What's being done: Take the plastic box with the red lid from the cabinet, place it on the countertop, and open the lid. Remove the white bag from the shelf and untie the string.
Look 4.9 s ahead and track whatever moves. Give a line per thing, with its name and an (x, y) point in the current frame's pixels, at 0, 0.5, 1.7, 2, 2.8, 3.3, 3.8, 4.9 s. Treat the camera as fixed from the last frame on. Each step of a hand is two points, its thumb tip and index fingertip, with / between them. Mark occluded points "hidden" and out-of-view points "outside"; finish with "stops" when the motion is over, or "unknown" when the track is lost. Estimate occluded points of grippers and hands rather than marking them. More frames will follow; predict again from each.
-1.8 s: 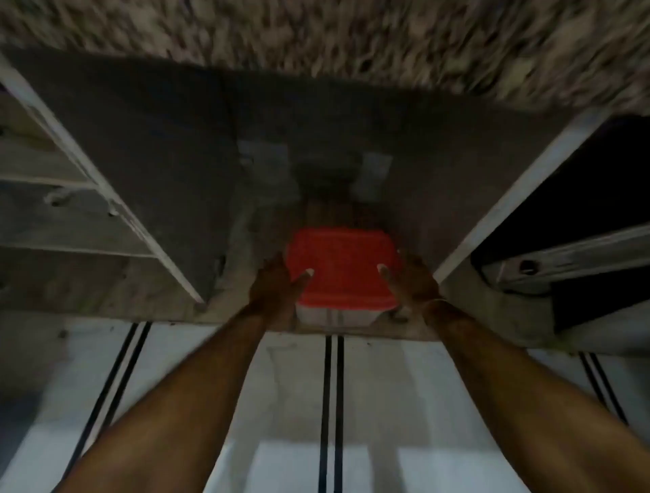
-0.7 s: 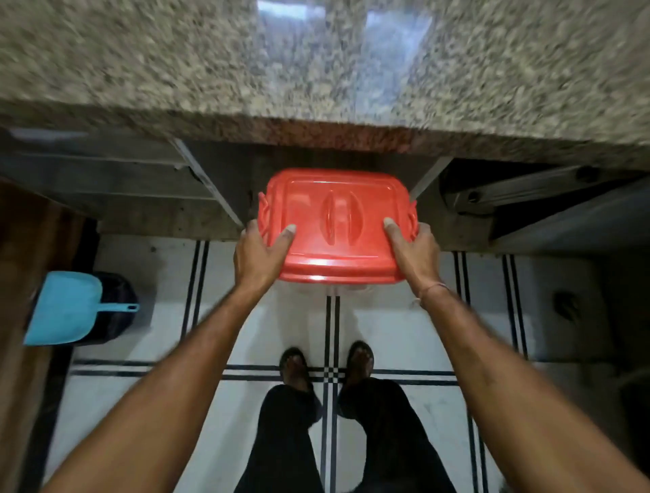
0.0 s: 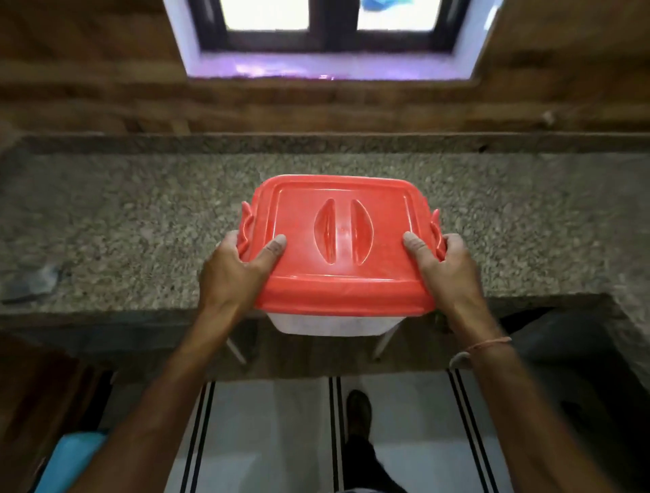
translucent plastic box: (337, 315) (355, 203) (318, 183) stops
red plastic lid: (341, 242) (354, 157) (332, 150) (348, 123) (449, 204) (427, 218) (448, 189) hidden
left hand: (280, 233)/(256, 230) (305, 144)/(295, 167) (290, 131)/(264, 136) (305, 105)/(275, 100) (438, 151)/(399, 131) (434, 156)/(398, 133) (401, 141)/(364, 120) outside
right hand: (409, 232)/(425, 242) (400, 145)/(408, 164) (386, 133)/(394, 140) (398, 118)/(410, 123) (480, 196)/(488, 195) (460, 215)/(475, 210) (443, 140)/(449, 131) outside

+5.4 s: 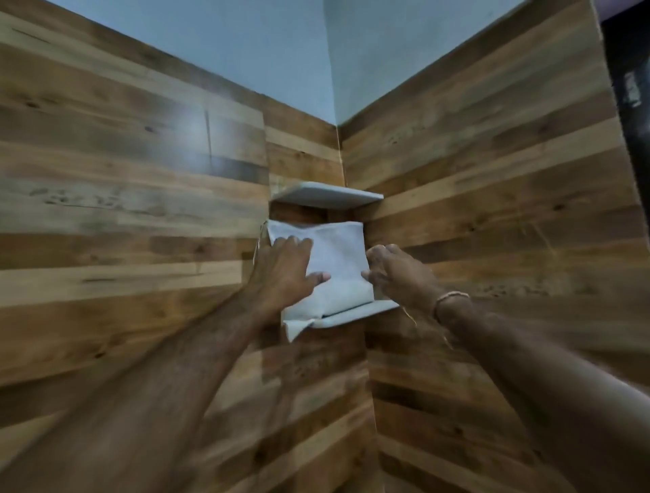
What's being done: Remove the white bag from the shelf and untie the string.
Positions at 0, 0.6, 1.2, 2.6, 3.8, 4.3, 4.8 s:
white bag: (323, 272) (319, 284) (349, 278) hidden hidden hidden outside
left hand: (329, 272)/(307, 244) (307, 238)/(289, 230) (332, 225)/(310, 225) outside outside unknown
right hand: (362, 270)/(367, 255) (330, 242)/(325, 218) (370, 224)/(405, 227) outside outside unknown

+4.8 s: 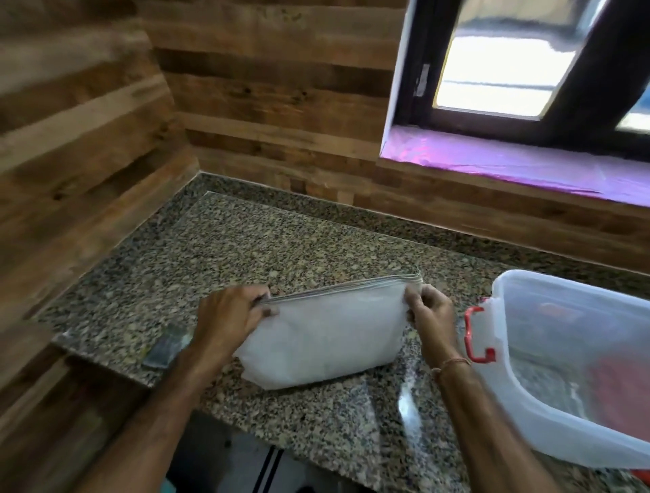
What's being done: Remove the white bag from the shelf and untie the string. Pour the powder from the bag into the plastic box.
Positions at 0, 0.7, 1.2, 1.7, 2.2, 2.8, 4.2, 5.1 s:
white bag: (327, 332) (316, 336) (317, 353) (320, 366) (318, 365) (465, 232) (614, 341) (639, 354)
left hand: (278, 306)/(258, 306) (241, 330)/(236, 345) (213, 318)/(235, 351) (250, 327)/(254, 337) (275, 367)/(272, 354) (412, 238)/(397, 216) (555, 279)/(541, 279) (617, 290)/(581, 254)
right hand: (407, 287)/(405, 302) (400, 309)/(403, 326) (420, 308)/(396, 332) (377, 355)/(389, 325) (366, 346)/(376, 338) (550, 212)/(564, 205) outside outside

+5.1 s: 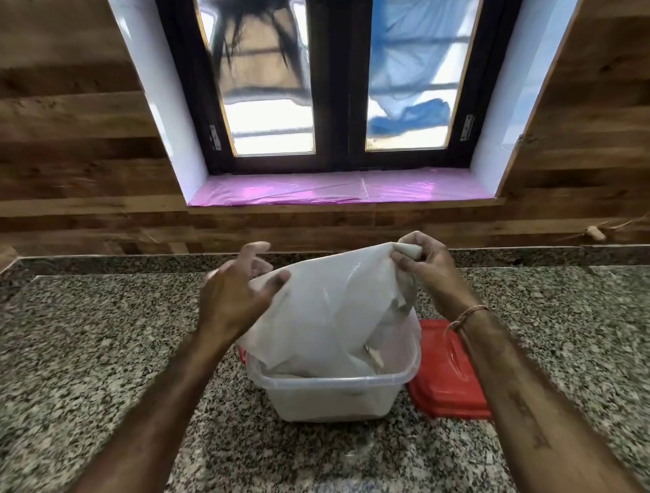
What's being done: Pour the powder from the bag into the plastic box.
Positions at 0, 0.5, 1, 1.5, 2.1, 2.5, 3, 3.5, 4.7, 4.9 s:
left hand: (288, 270)/(271, 250) (324, 253)/(321, 263) (313, 249)/(308, 262) (320, 255)/(312, 266) (329, 258)/(318, 263) (336, 261)/(333, 264) (308, 274)/(304, 277) (294, 259)/(281, 257) (297, 261)/(291, 243) (304, 273)/(300, 257)
right hand: (392, 255)/(397, 251) (394, 287)/(397, 285) (379, 271)/(383, 272) (380, 262)/(385, 266) (370, 247)/(385, 251) (365, 265)/(367, 239) (378, 264)/(377, 264) (360, 263)/(366, 272) (323, 258)/(333, 260) (334, 251)/(345, 253)

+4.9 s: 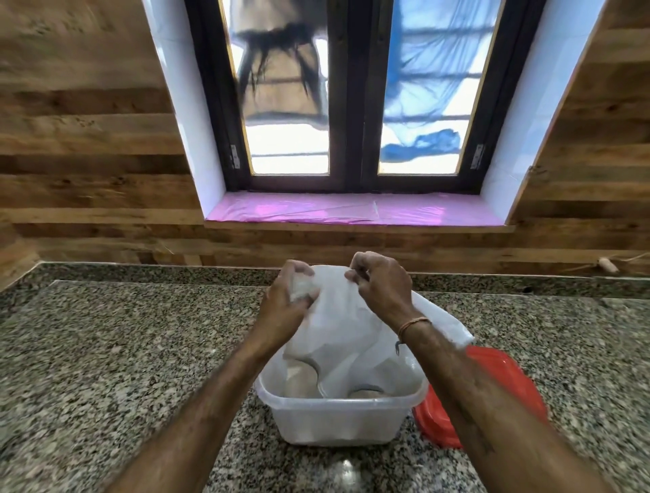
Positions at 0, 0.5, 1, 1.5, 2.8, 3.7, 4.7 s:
white bag: (347, 330) (345, 336) (347, 339) (344, 342) (342, 321) (330, 306) (338, 297)
left hand: (317, 291)/(313, 276) (298, 307)/(292, 287) (306, 286)/(308, 281) (310, 301)/(302, 308) (283, 287)/(279, 281) (266, 296)/(261, 292) (279, 321)/(272, 313)
right hand: (346, 271)/(356, 274) (328, 289)/(336, 281) (343, 288)/(345, 287) (348, 286)/(353, 287) (412, 297)/(417, 293) (385, 314)/(387, 303) (401, 309)/(401, 308)

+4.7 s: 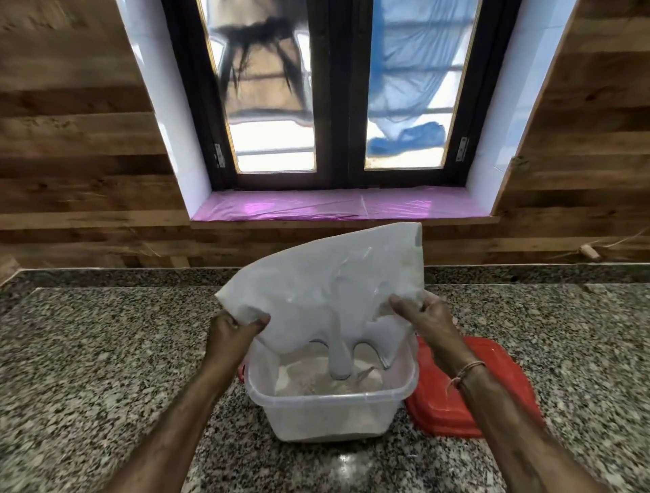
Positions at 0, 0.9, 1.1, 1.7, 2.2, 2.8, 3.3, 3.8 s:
white bag: (327, 293) (322, 302) (327, 310) (332, 297) (335, 275) (321, 284) (312, 267) (142, 333)
left hand: (268, 319)/(261, 312) (260, 311)/(257, 302) (263, 309)/(259, 302) (269, 294)/(265, 286) (265, 287)/(267, 285) (276, 298)/(274, 279) (258, 277)/(257, 264) (84, 352)/(81, 352)
right hand: (389, 302)/(390, 301) (393, 286)/(385, 283) (391, 297)/(393, 289) (386, 311)/(391, 313) (396, 298)/(394, 294) (385, 298)/(389, 289) (391, 276)/(392, 271) (212, 299)/(212, 300)

